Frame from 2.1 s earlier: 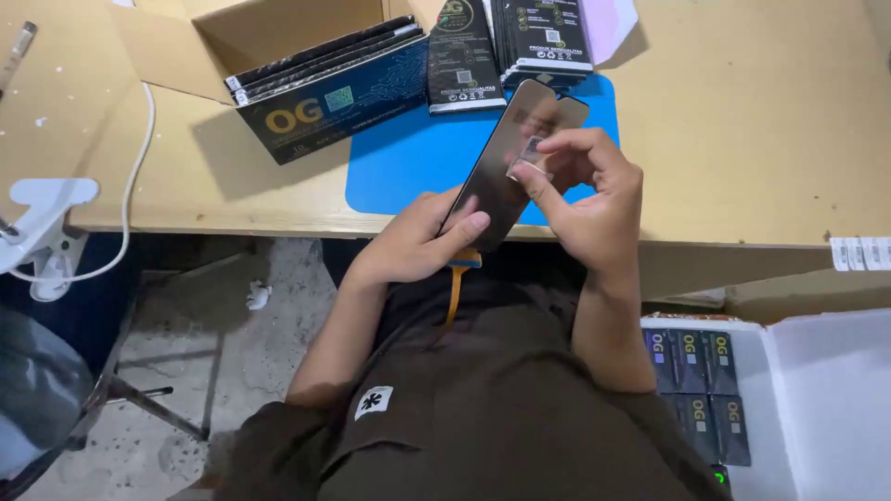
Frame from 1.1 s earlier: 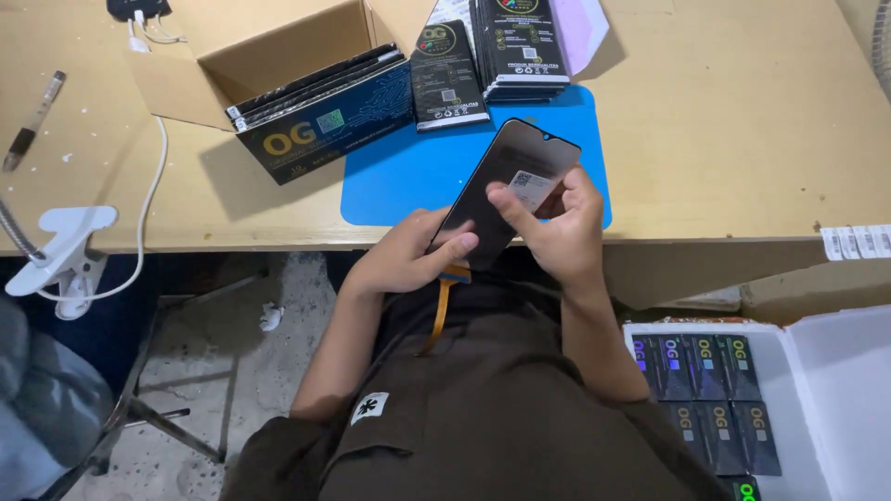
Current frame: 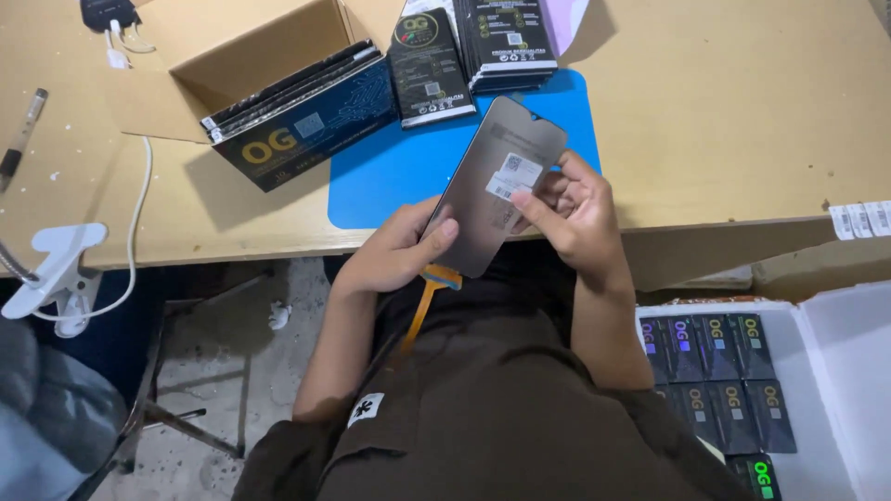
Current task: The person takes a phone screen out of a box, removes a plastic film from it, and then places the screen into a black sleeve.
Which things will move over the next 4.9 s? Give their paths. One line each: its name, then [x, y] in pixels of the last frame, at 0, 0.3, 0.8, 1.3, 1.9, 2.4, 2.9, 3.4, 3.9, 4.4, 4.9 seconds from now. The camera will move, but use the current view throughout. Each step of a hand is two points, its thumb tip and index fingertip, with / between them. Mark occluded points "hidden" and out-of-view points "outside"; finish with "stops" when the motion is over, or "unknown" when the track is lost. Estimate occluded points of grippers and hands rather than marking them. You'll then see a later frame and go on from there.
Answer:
phone screen with orange flex cable: [494, 188] [576, 148] [586, 141] [587, 139] [678, 111] hidden hidden hidden hidden hidden hidden
black OG sleeve: [429, 70] [429, 70] [434, 130] [421, 176] [464, 199] [460, 184] [492, 202] [278, 42] [281, 58] [283, 71] hidden
small white barcode sticker: [504, 188] [592, 148] [603, 140] [605, 138] [691, 123] hidden hidden hidden hidden hidden hidden
left hand: [455, 219]/[451, 246] [467, 150]/[474, 117] [469, 150]/[430, 136] [466, 169]/[421, 143] [519, 215]/[503, 151] [512, 204]/[482, 139] [473, 207]/[474, 143] [272, 64]/[309, 6] unknown
right hand: [515, 196]/[524, 159] [604, 153]/[613, 126] [618, 145]/[621, 124] [618, 144]/[621, 118] [679, 137]/[761, 112] [519, 220]/[555, 182] [549, 218]/[594, 184] [565, 181]/[585, 152] [559, 190]/[564, 171] [537, 195]/[530, 195] [534, 99]/[539, 54]

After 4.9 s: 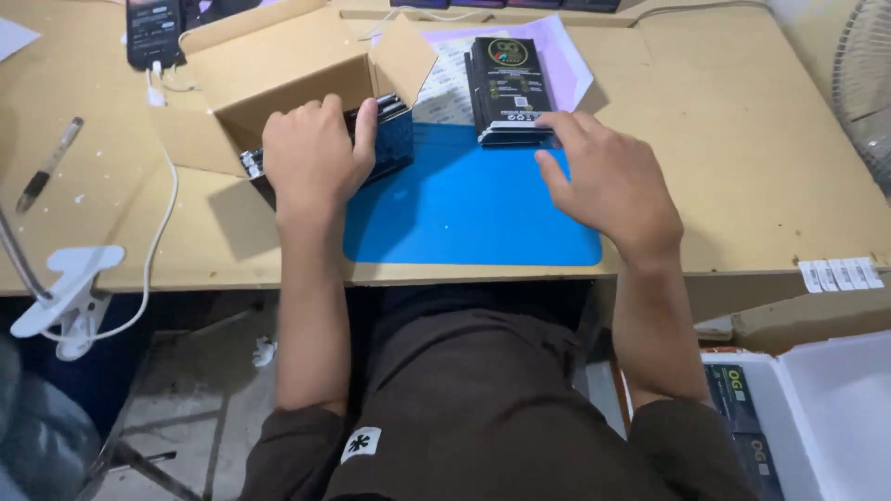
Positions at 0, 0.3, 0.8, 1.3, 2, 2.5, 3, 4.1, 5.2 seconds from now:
black OG sleeve: [512, 84] [507, 94] [426, 220] [502, 269] [462, 189] [462, 189] [472, 153] [284, 192] [395, 255]
phone screen with orange flex cable: hidden hidden hidden hidden [546, 217] [519, 214] [519, 206] [480, 216] [564, 215]
clear printed plastic film: hidden hidden hidden hidden [546, 217] [519, 214] [482, 238] [478, 240] [564, 215]
left hand: [370, 98]/[338, 134] [396, 114]/[381, 97] [474, 266]/[437, 167] [520, 263]/[569, 259] [458, 226]/[481, 214] [471, 219]/[478, 225] [475, 237]/[467, 225] [439, 241]/[437, 222] [451, 325]/[403, 247]
right hand: [539, 156]/[544, 119] [521, 158]/[502, 111] [486, 315]/[466, 296] [570, 285]/[562, 277] [598, 237]/[576, 252] [594, 226]/[597, 238] [480, 288]/[483, 298] [560, 253]/[569, 256] [627, 214]/[635, 226]

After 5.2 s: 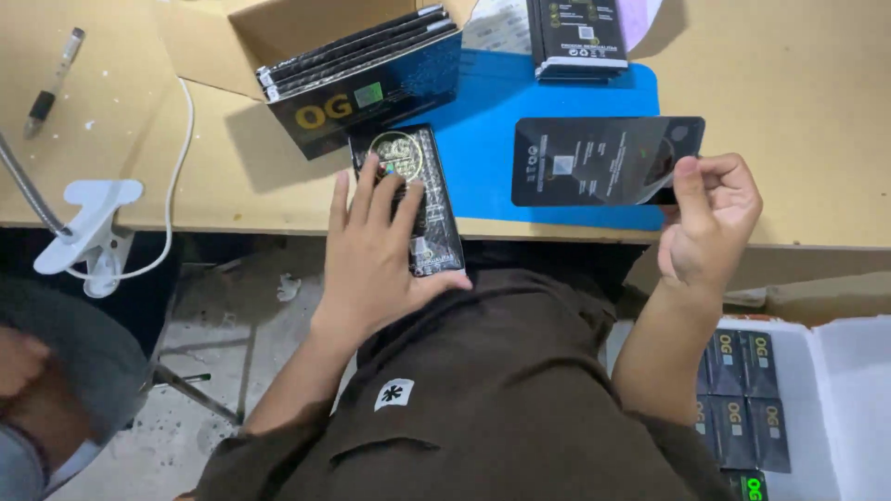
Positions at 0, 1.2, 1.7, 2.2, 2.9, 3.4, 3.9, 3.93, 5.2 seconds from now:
black OG sleeve: [411, 202] [460, 29] [479, 61] stops
phone screen with orange flex cable: [607, 161] [671, 143] [513, 167] [497, 152] [502, 166] [498, 161] [521, 213] [520, 211] [511, 185]
clear printed plastic film: [607, 161] [671, 143] [513, 167] [490, 193] [496, 228] [485, 227] [529, 217] [529, 214] [521, 193]
left hand: [471, 283]/[419, 192] [499, 57]/[514, 31] [460, 169]/[465, 151] [447, 163]/[448, 145] [458, 208]/[449, 148] [445, 210]/[442, 168] [482, 213]/[496, 192] [480, 210]/[496, 192] [445, 172]/[477, 188]
right hand: [685, 163]/[692, 178] [760, 157]/[755, 176] [602, 179]/[610, 192] [552, 249]/[573, 247] [579, 245]/[591, 238] [566, 250]/[583, 245] [620, 198]/[618, 214] [622, 190]/[618, 209] [629, 191]/[628, 202]

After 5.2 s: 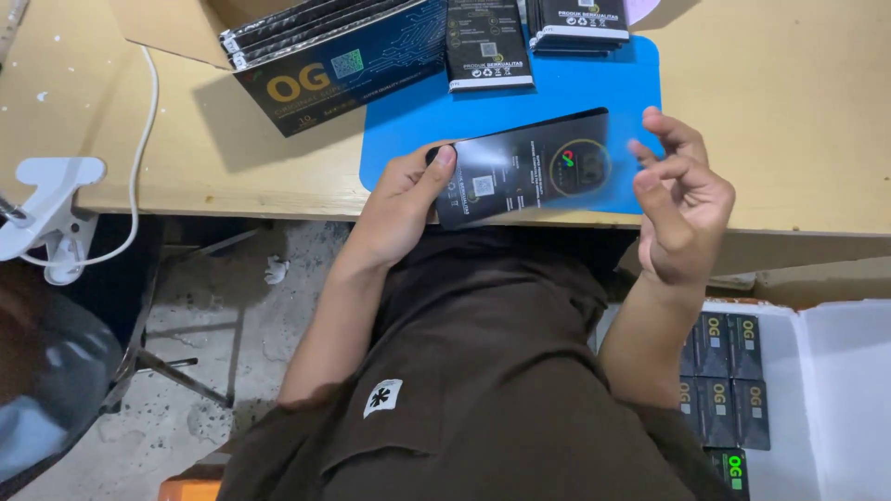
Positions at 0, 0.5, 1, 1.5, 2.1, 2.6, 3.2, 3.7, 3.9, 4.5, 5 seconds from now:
phone screen with orange flex cable: [518, 164] [507, 131] [519, 128] [514, 139] [521, 162] [519, 154] [508, 142] [512, 141] [511, 140] [512, 152] [512, 161]
clear printed plastic film: [529, 173] [513, 135] [519, 128] [514, 139] [518, 164] [534, 176] [508, 142] [512, 141] [511, 140] [512, 152] [512, 167]
left hand: [449, 149]/[482, 167] [432, 138]/[470, 114] [445, 151]/[480, 116] [437, 149]/[474, 117] [461, 171]/[480, 140] [463, 168]/[483, 148] [449, 161]/[468, 139] [456, 164]/[477, 136] [452, 163]/[472, 133] [445, 168]/[466, 145] [458, 170]/[472, 147]
right hand: [642, 171]/[640, 183] [531, 238]/[530, 204] [480, 226]/[483, 166] [578, 165]/[594, 114] [570, 189]/[579, 192] [646, 203]/[646, 204] [647, 187]/[639, 191] [478, 226]/[474, 178] [510, 203]/[516, 150] [610, 151]/[621, 117] [580, 204]/[586, 201]

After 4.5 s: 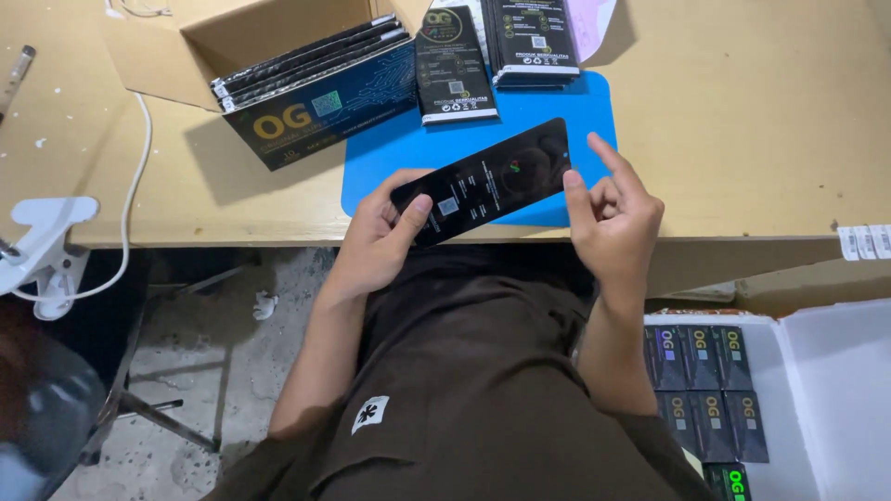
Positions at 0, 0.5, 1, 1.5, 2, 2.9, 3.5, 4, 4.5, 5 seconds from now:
clear printed plastic film: [483, 182] [483, 196] [498, 196] [477, 182] [475, 180] [482, 194] [490, 194] [477, 185] [473, 184] [479, 189]
right hand: [573, 178]/[579, 148] [548, 227]/[554, 224] [592, 192]/[591, 197] [480, 248]/[473, 224] [497, 221]/[498, 178] [561, 194]/[563, 194] [588, 200]/[586, 208] [491, 239]/[485, 224] [519, 211]/[523, 178] [558, 181]/[564, 173]

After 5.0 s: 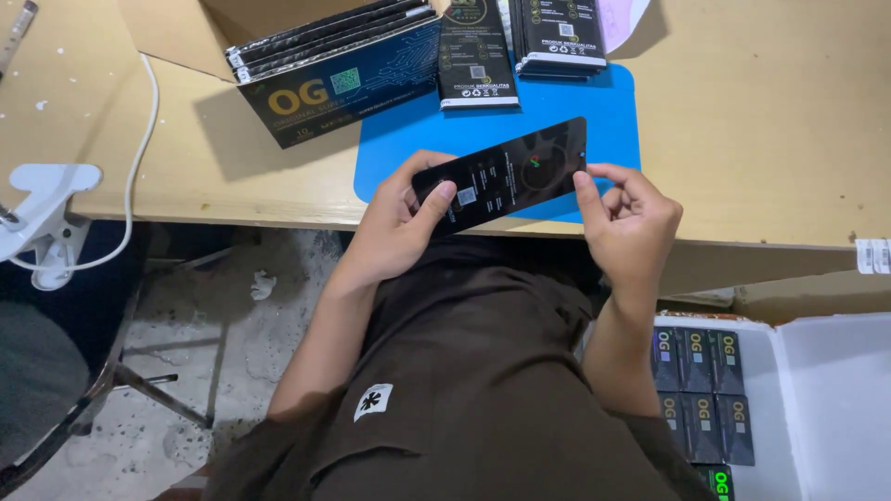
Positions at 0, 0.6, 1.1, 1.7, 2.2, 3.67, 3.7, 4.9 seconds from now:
phone screen with orange flex cable: [501, 175] [507, 178] [499, 178] [506, 189] [512, 199] [563, 234] [558, 219] [521, 130]
clear printed plastic film: [501, 175] [512, 183] [506, 181] [506, 189] [512, 199] hidden hidden hidden
left hand: [450, 184]/[467, 168] [448, 189]/[462, 176] [447, 185]/[462, 174] [453, 188]/[468, 178] [449, 191]/[466, 181] [501, 245]/[523, 240] [499, 236]/[518, 228] [526, 234]/[520, 251]
right hand: [581, 172]/[589, 164] [592, 199]/[598, 199] [595, 183]/[598, 189] [556, 190]/[626, 127] [589, 201]/[655, 123] [602, 244]/[593, 213] [583, 252]/[573, 222] [546, 190]/[534, 174]

